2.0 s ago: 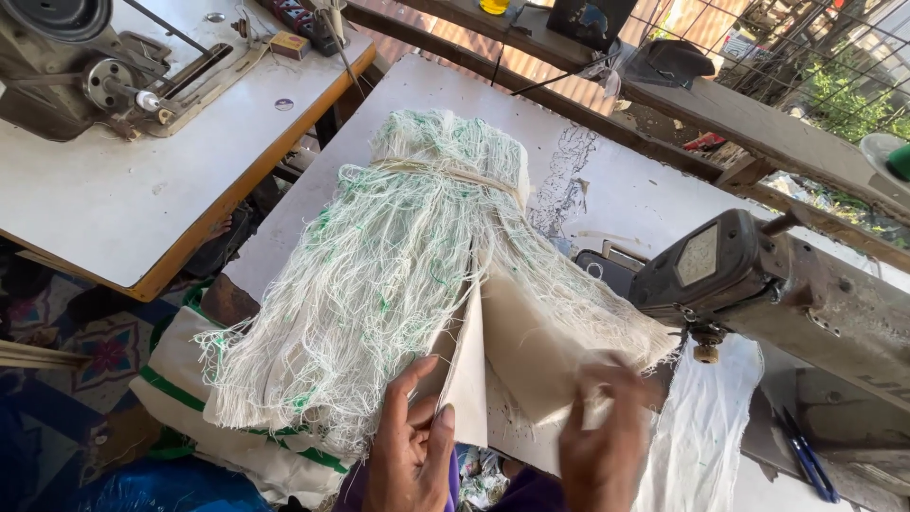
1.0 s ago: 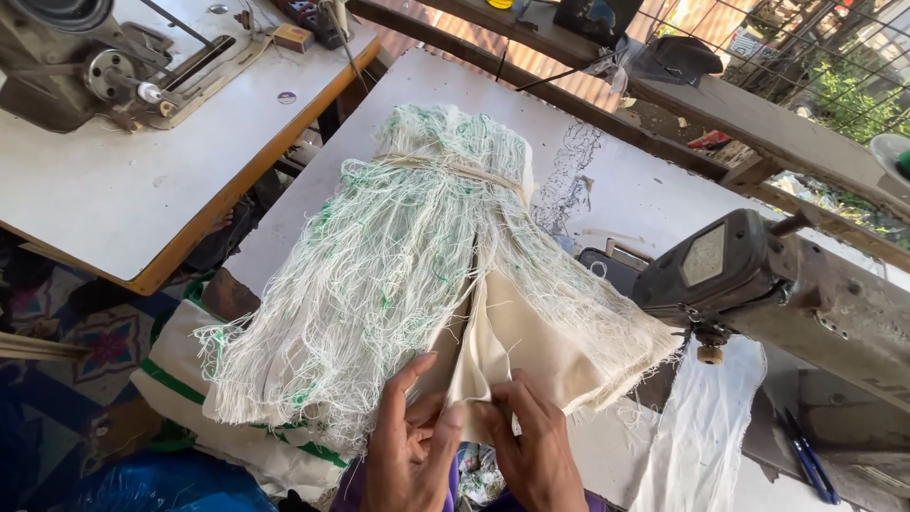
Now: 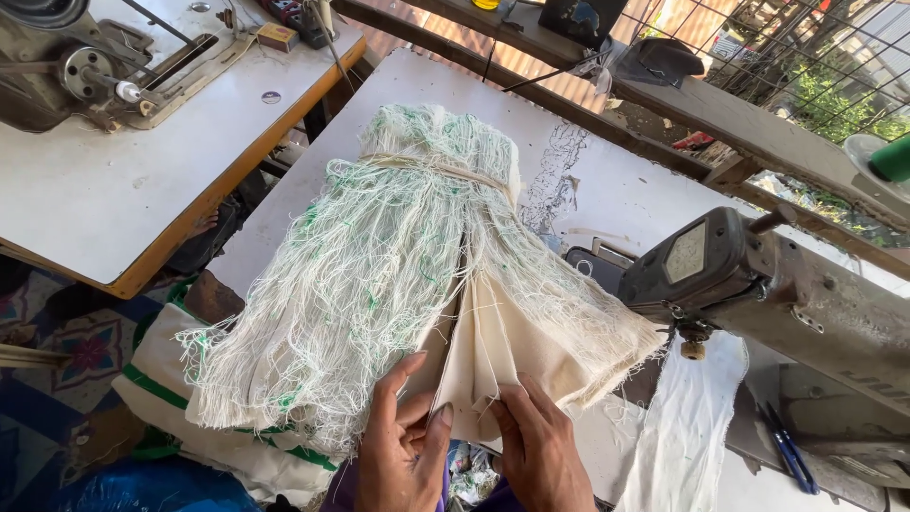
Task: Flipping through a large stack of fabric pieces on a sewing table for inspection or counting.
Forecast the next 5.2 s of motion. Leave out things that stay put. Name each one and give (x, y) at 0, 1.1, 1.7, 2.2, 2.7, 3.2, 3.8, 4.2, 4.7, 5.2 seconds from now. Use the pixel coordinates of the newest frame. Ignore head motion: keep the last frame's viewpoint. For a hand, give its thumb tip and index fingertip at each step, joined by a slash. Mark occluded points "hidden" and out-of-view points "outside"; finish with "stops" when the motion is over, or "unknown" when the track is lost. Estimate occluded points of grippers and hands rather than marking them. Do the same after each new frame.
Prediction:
left hand: (446, 415)/(419, 360) (452, 412)/(422, 359) (394, 438)/(371, 406) (344, 428)/(370, 406) (369, 442)/(380, 414) (450, 401)/(459, 348) (432, 409)/(413, 365) (428, 417)/(413, 379) (443, 431)/(430, 370) (430, 427)/(412, 368)
right hand: (494, 400)/(496, 411) (484, 413)/(506, 379) (403, 439)/(429, 392) (396, 444)/(418, 386) (389, 457)/(423, 397) (527, 392)/(520, 394) (464, 402)/(458, 393) (484, 401)/(467, 381) (458, 439)/(483, 384) (471, 419)/(472, 386)

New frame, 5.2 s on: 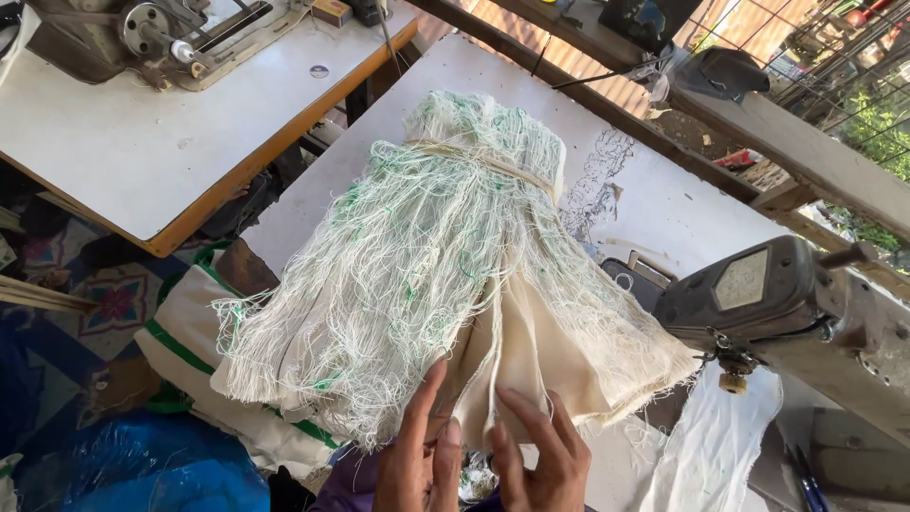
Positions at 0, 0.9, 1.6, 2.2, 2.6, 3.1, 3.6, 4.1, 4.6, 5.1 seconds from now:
tied bundle of frayed cream fabric pieces: (462, 266) (460, 266) (460, 265) (481, 262) (493, 263) (494, 266) (489, 269) (490, 270) (485, 266) (478, 270)
left hand: (453, 430)/(440, 366) (465, 422)/(462, 360) (460, 411)/(443, 349) (439, 430)/(421, 384) (412, 370)/(397, 367) (422, 409)/(400, 360) (415, 398)/(401, 354) (425, 386)/(416, 348) (392, 353)/(398, 338) (396, 359)/(396, 339)
right hand: (496, 428)/(499, 393) (558, 389)/(577, 433) (535, 415)/(556, 387) (508, 428)/(466, 400) (447, 435)/(461, 386) (446, 401)/(441, 391) (471, 396)/(461, 398) (476, 420)/(491, 401) (398, 441)/(454, 377) (385, 435)/(442, 408)

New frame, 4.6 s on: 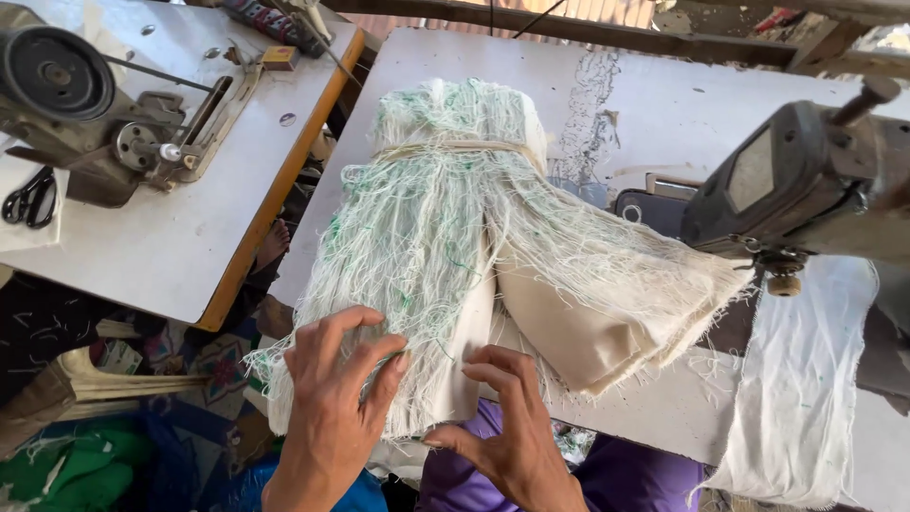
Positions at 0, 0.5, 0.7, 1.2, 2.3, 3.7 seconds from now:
tied bundle of frayed cream fabric pieces: (465, 253) (456, 261) (452, 263) (449, 263) (426, 277) (413, 288)
left hand: (400, 365)/(406, 348) (406, 369)/(403, 350) (405, 370)/(404, 351) (404, 372)/(403, 350) (396, 373)/(397, 355) (430, 486)/(421, 452)
right hand: (429, 444)/(467, 370) (414, 442)/(456, 404) (407, 444)/(448, 410) (387, 452)/(437, 405) (402, 446)/(447, 414) (476, 424)/(545, 407)

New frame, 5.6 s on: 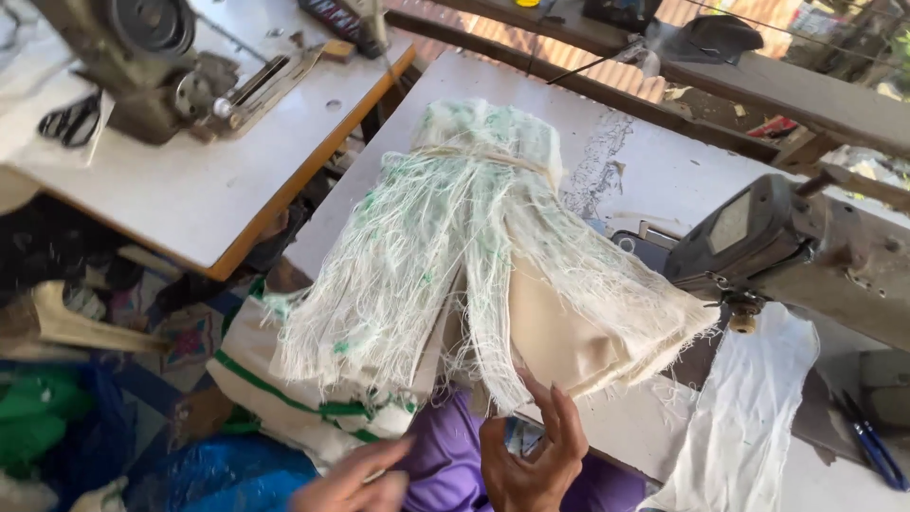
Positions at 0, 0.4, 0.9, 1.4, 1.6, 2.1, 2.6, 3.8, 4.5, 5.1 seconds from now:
tied bundle of frayed cream fabric pieces: (481, 259) (478, 254) (471, 251) (478, 248) (477, 248) (499, 271) (505, 281) (464, 253) (432, 258) (433, 250)
left hand: (417, 459)/(427, 416) (473, 385)/(464, 380) (395, 400)/(365, 369) (434, 390)/(407, 358) (435, 388)/(411, 354) (405, 386)/(353, 343) (376, 372)/(353, 334) (440, 377)/(416, 362) (410, 394)/(415, 363) (418, 375)/(422, 337)
right hand: (501, 408)/(557, 392) (467, 422)/(485, 386) (450, 392)/(475, 345) (490, 355)/(476, 347) (502, 379)/(487, 357) (522, 409)/(504, 379) (512, 428)/(509, 405) (600, 352)/(631, 345) (468, 369)/(461, 361) (483, 371)/(471, 355)

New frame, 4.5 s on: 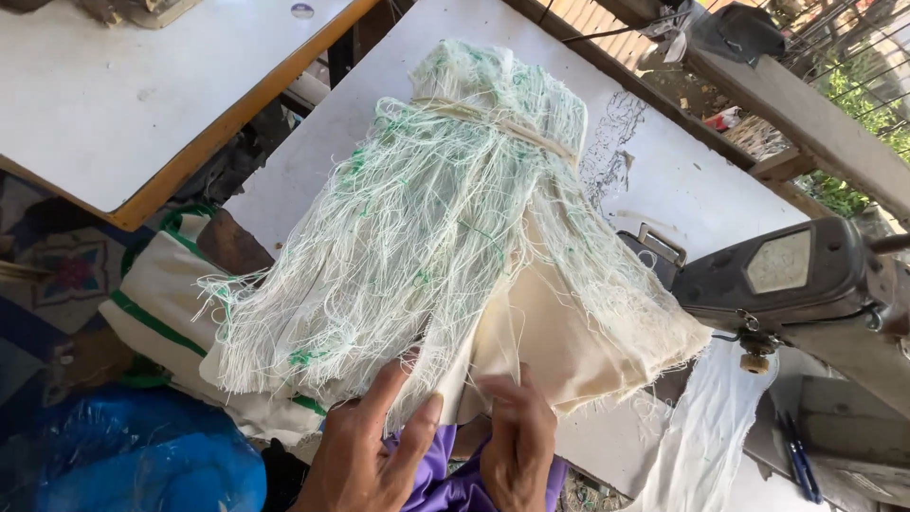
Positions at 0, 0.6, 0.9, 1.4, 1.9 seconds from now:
left hand: (419, 415)/(433, 382) (442, 405)/(440, 347) (448, 403)/(444, 349) (446, 403)/(437, 354) (435, 400)/(441, 375)
right hand: (494, 393)/(485, 382) (511, 397)/(499, 377) (460, 436)/(478, 392) (534, 401)/(534, 402) (449, 399)/(487, 357)

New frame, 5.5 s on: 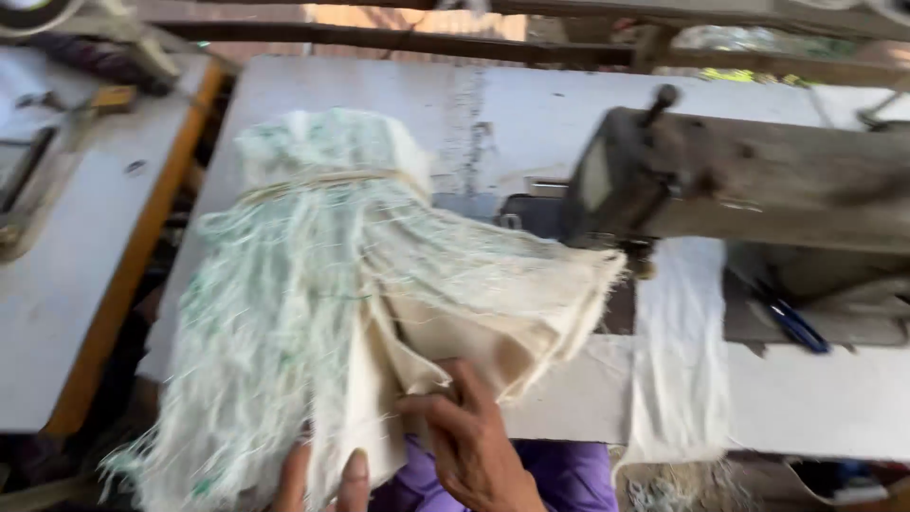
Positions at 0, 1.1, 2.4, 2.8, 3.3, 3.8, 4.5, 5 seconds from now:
tied bundle of frayed cream fabric pieces: (344, 294) (282, 306) (279, 309) (269, 310) stops
left hand: (353, 467)/(310, 454) (320, 478)/(275, 449) (312, 471)/(271, 441) (285, 479)/(233, 429) (293, 477)/(236, 424) (271, 508)/(256, 458) outside/(233, 427) (305, 476)/(235, 425)
right hand: (415, 420)/(397, 398) (381, 410)/(423, 374) (410, 389)/(412, 386) outside/(339, 457) (373, 429)/(351, 423) (307, 492)/(332, 444) (302, 475)/(332, 447) (431, 423)/(440, 408)

